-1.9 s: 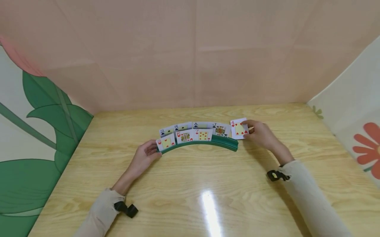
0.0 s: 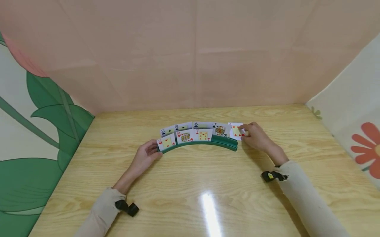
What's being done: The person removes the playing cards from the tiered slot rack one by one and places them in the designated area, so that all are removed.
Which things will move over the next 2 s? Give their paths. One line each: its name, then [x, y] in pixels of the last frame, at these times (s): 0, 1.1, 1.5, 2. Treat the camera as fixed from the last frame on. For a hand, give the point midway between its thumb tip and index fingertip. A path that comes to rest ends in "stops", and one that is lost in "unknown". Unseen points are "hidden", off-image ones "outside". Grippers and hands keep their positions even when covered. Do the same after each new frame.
right hand: [247, 133] [247, 117] [230, 117] [214, 131]

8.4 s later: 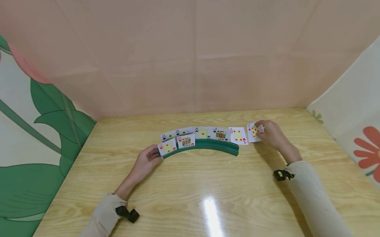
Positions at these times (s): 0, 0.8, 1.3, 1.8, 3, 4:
right hand: [263, 129] [261, 135] [261, 134] [261, 135] [261, 136] [242, 124]

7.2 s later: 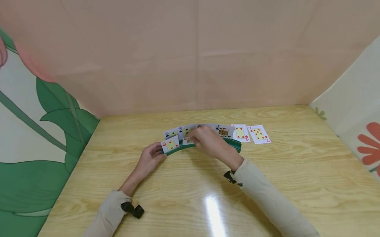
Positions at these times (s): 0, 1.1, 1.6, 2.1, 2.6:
king of hearts playing card: [189, 140] [195, 136] [191, 136] [197, 140] [211, 135]
right hand: [196, 139] [198, 125] [197, 132] [205, 138] [220, 134]

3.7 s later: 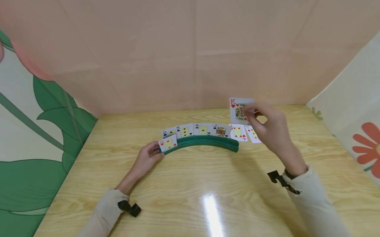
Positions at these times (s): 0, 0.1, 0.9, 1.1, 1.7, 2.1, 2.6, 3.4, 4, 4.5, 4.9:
king of hearts playing card: [242, 111] [246, 109] [265, 105] [268, 106] [273, 115] [273, 123] [275, 130] [275, 132] stops
right hand: [253, 112] [257, 110] [275, 104] [278, 105] [283, 113] [281, 122] [282, 128] [281, 132] [280, 132] [280, 133] [278, 126]

